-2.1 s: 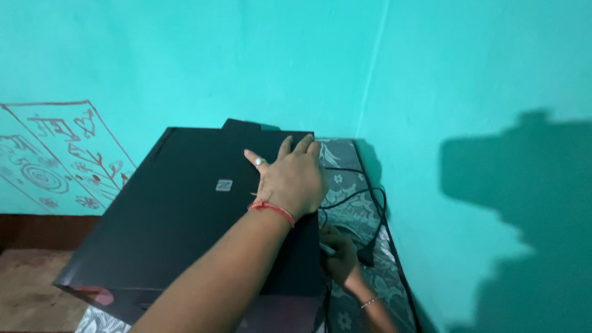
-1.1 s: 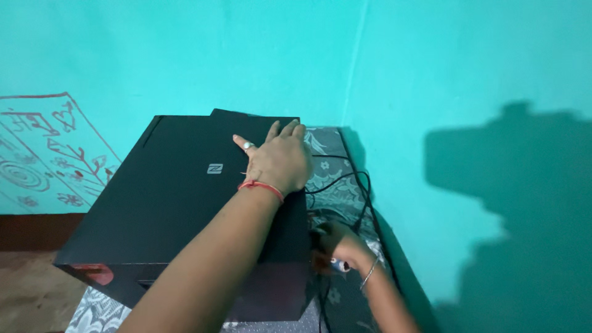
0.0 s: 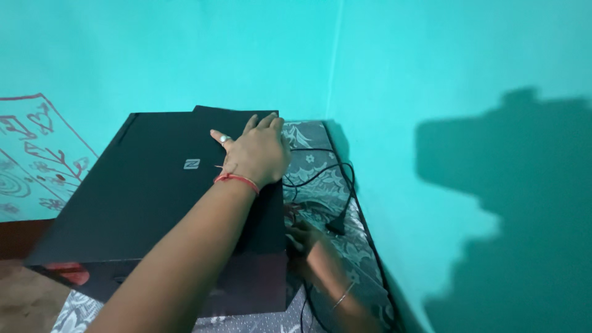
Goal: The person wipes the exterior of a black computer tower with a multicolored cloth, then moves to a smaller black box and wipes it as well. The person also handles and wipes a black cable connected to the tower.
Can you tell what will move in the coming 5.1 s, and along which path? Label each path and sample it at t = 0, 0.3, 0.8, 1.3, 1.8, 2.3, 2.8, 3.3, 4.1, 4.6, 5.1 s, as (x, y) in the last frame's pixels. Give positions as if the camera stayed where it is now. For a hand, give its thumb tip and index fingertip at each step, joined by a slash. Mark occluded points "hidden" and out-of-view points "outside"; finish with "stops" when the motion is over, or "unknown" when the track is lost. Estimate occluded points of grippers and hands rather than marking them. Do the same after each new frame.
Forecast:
multicolored cloth: (294, 244) (297, 280) (339, 276) (347, 269) (318, 242) (307, 246) (307, 260) (338, 310) (349, 304) (355, 307) (371, 309)
black power cable with plug: (340, 168) (340, 168) (340, 168) (298, 248) (306, 257) (302, 266) (306, 256) (311, 262) (328, 252) (341, 247) (351, 244)
left hand: (282, 142)/(278, 122) (279, 143)/(276, 138) (323, 228)/(318, 201) (339, 293)/(327, 275) (308, 293)/(301, 294) (295, 299)/(294, 294) (290, 299)/(292, 290) (295, 295)/(301, 283) (314, 267)/(315, 270) (333, 280)/(339, 270) (327, 266)/(343, 247)
right hand: (288, 256)/(282, 229) (294, 279)/(289, 264) (341, 261)/(334, 251) (350, 270)/(344, 258) (315, 244)/(316, 233) (296, 249)/(297, 241) (302, 277)/(306, 259) (326, 304)/(324, 299) (337, 283)/(348, 296) (348, 284)/(348, 289) (371, 291)/(364, 289)

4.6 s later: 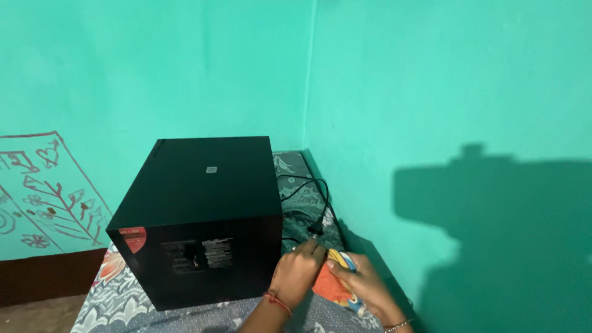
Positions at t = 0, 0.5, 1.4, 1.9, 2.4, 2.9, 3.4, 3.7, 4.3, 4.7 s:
multicolored cloth: (335, 280) (346, 278) (351, 274) (347, 279) (350, 277) (358, 277) (349, 281) (354, 287) stops
black power cable with plug: (319, 244) (328, 240) (328, 227) (331, 229) (338, 227) (337, 215) (342, 225) (333, 222) (336, 209) (336, 228)
left hand: (316, 262)/(321, 254) (312, 251)/(322, 235) (329, 252)/(342, 237) (308, 230)/(317, 220) (320, 231)/(335, 216) (345, 244)/(354, 234) (327, 240)/(336, 224) (342, 255)/(349, 243) (339, 251)/(352, 234) (333, 240)/(343, 230)
right hand: (328, 262)/(328, 269) (345, 262)/(340, 265) (352, 253)/(352, 267) (352, 261)/(346, 269) (357, 258)/(350, 269) (363, 260)/(356, 270) (357, 263)/(350, 273) (360, 268)/(350, 269) (361, 262)/(351, 267) (358, 272)/(351, 280)

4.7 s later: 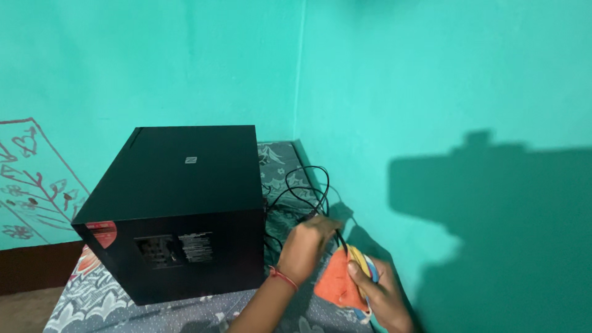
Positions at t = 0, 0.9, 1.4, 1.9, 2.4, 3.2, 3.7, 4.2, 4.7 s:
black power cable with plug: (331, 222) (331, 222) (337, 205) (322, 217) (338, 209) (332, 215) (328, 233) (327, 214) (325, 207)
left hand: (328, 234)/(339, 223) (326, 222)/(332, 217) (336, 241)/(350, 227) (302, 214)/(313, 205) (333, 238)/(345, 225) (335, 240)/(336, 233) (306, 242)/(314, 218) (329, 226)/(328, 223) (330, 244)/(343, 232)
right hand: (353, 266)/(346, 274) (354, 265)/(351, 278) (356, 258)/(348, 265) (351, 270)/(345, 275) (361, 261)/(351, 263) (357, 267)/(346, 267) (357, 267)/(348, 273) (354, 264)/(350, 276) (349, 267)/(348, 279)

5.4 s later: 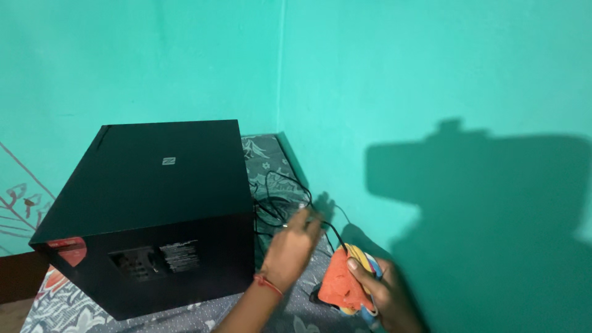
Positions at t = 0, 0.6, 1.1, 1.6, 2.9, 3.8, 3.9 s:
multicolored cloth: (348, 281) (343, 283) (338, 277) (350, 280) (349, 277) (345, 253) (344, 253)
black power cable with plug: (319, 218) (312, 223) (321, 221) (317, 227) (317, 212) (343, 187) (345, 189)
left hand: (312, 236)/(316, 225) (293, 230)/(299, 218) (321, 229)/(321, 223) (343, 244)/(332, 240) (341, 253)/(334, 268) (333, 276)/(346, 239) (332, 278)/(349, 243)
right hand: (352, 263)/(349, 275) (348, 270)/(344, 277) (341, 266)/(343, 277) (354, 253)/(347, 263) (365, 253)/(349, 270) (357, 267)/(351, 241) (348, 262)/(346, 240)

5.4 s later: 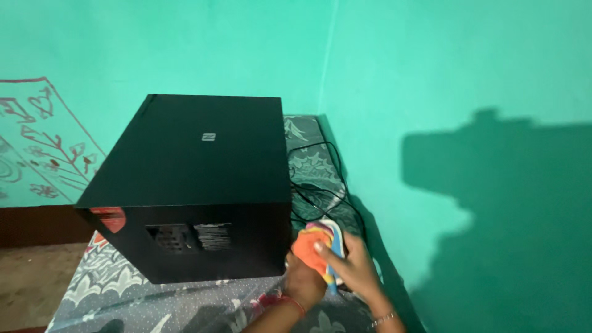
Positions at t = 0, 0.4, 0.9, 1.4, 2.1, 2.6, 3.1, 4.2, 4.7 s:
multicolored cloth: (318, 250) (323, 217) (317, 227) (321, 238) (345, 266) (347, 270) (324, 278) (345, 307) (328, 320)
thin black speaker wire: hidden hidden hidden hidden (325, 322) (316, 295) outside outside outside
left hand: (329, 256)/(322, 234) (314, 256)/(303, 240) (313, 276)/(301, 236) (313, 266)/(299, 238) (319, 238)/(318, 233) (330, 237)/(336, 240) (324, 237)/(332, 233) (318, 279)/(330, 267) (294, 278)/(305, 252)
right hand: (317, 245)/(315, 236) (322, 209)/(329, 205) (311, 210)/(308, 214) (317, 216)/(314, 216) (335, 246)/(330, 245) (367, 244)/(349, 241) (329, 244)/(317, 250) (344, 272)/(335, 273) (324, 282)/(320, 284)

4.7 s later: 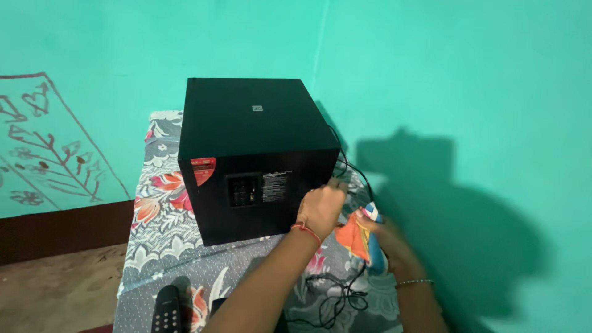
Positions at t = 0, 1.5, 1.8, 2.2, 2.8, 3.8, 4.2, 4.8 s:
multicolored cloth: (362, 239) (355, 271) (355, 279) (337, 280) (339, 316) (352, 290) (329, 281) (345, 325)
thin black speaker wire: (350, 285) (325, 320) (329, 328) (300, 273) (312, 279) (321, 304) (306, 313) (350, 277)
left hand: (333, 211)/(340, 190) (293, 250)/(299, 248) (300, 251)/(304, 251) (271, 260)/(277, 260) (277, 272)/(284, 272) (326, 251)/(329, 256) (325, 245)/(329, 246) (338, 252)/(355, 255)
right hand: (357, 210)/(351, 216) (354, 239)/(358, 243) (355, 247)/(358, 251) (333, 253)/(344, 260) (339, 289)/(356, 291) (347, 263)/(361, 281) (325, 260)/(333, 266) (345, 297)/(349, 306)

